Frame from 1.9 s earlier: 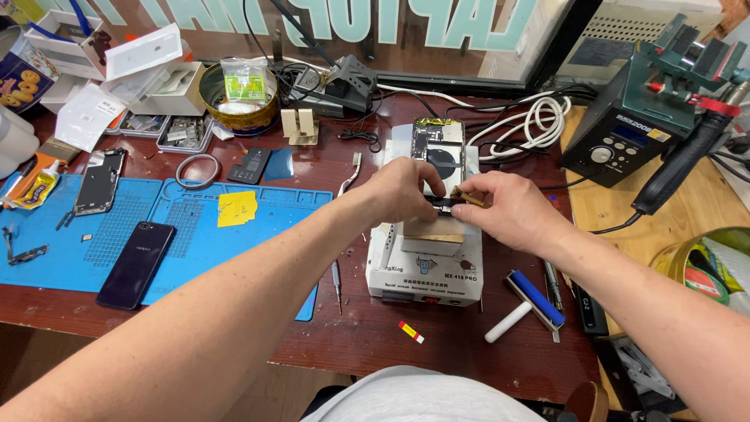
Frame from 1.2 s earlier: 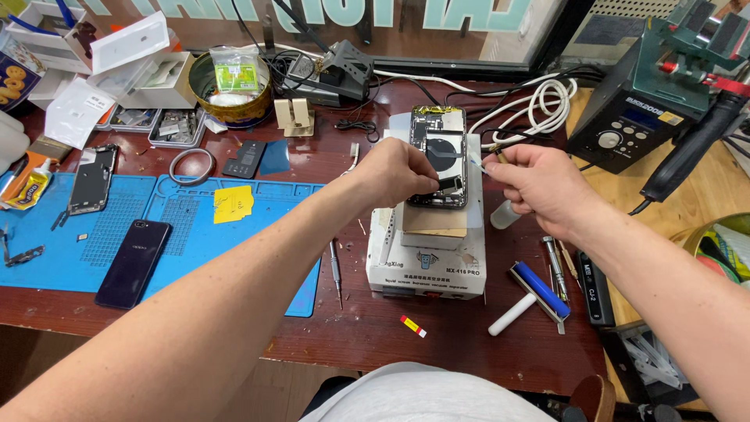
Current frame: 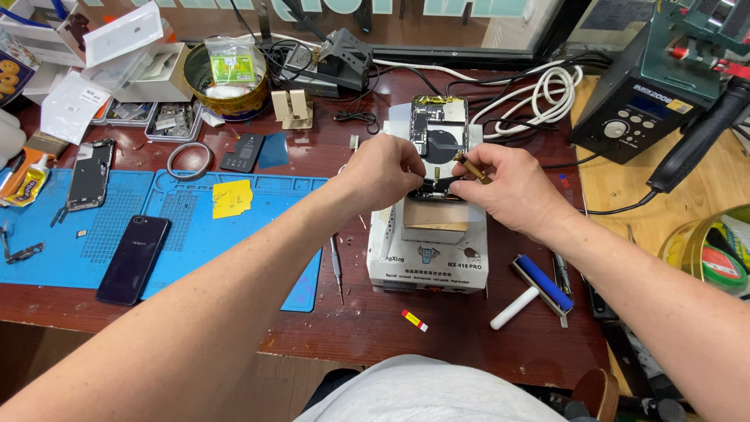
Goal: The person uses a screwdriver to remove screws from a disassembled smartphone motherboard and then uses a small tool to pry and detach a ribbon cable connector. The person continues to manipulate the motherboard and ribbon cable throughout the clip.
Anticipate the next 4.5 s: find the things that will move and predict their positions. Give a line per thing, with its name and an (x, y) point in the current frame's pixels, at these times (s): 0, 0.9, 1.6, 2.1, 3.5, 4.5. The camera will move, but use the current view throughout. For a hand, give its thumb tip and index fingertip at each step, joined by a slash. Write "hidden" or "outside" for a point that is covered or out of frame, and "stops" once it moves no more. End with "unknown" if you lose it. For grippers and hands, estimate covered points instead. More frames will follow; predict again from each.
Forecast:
small black phone speaker module: (436, 185) (438, 185) (441, 188) (441, 188) (457, 138) (420, 189)
brass-handled precision screwdriver: (472, 168) (469, 168) (470, 172) (466, 169) (492, 131) hidden
left hand: (417, 182)/(418, 177) (419, 181)/(422, 177) (425, 190)/(431, 179) (422, 188)/(430, 180) (449, 137)/(450, 133) (409, 190)/(407, 175)
right hand: (453, 187)/(457, 177) (452, 186)/(459, 185) (453, 193)/(459, 188) (449, 198)/(458, 186) (481, 136)/(485, 143) (472, 189)/(467, 186)

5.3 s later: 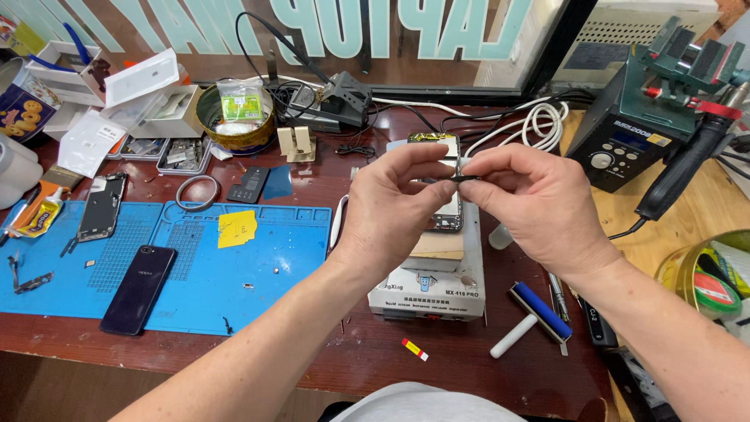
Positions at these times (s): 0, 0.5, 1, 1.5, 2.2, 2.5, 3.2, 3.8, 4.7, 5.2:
left hand: (450, 188)/(447, 151) (456, 188)/(451, 142) (452, 191)/(452, 174) (445, 180)/(448, 161) (441, 180)/(444, 162) (441, 184)/(443, 165) (435, 185)/(432, 169) (445, 189)/(440, 176) (449, 196)/(442, 177) (448, 199)/(441, 181)
right hand: (467, 188)/(464, 172) (472, 193)/(477, 181) (474, 199)/(477, 183) (477, 182)/(476, 168) (474, 181)/(470, 169) (471, 187)/(467, 174) (466, 192)/(461, 173) (477, 187)/(471, 175) (481, 186)/(475, 186) (477, 192)/(472, 192)

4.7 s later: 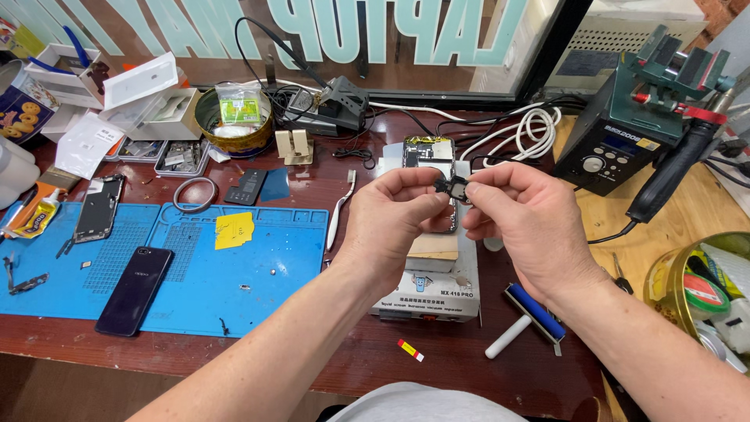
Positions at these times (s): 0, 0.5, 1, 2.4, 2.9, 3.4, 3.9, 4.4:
small black phone speaker module: (452, 189) (451, 192) (449, 197) (438, 217) stops
left hand: (443, 198)/(437, 179) (442, 200)/(436, 183) (440, 206)/(430, 186) (419, 229)/(420, 211) (425, 231)/(428, 210) (422, 231)/(420, 208) (425, 230)/(422, 216) (422, 218)/(424, 212)
right hand: (474, 187)/(469, 187) (471, 194)/(466, 194) (471, 198)/(466, 198) (460, 213)/(456, 209) (446, 214)/(446, 214) (454, 211)/(453, 215) (447, 217)/(450, 214) (446, 220)/(446, 215)

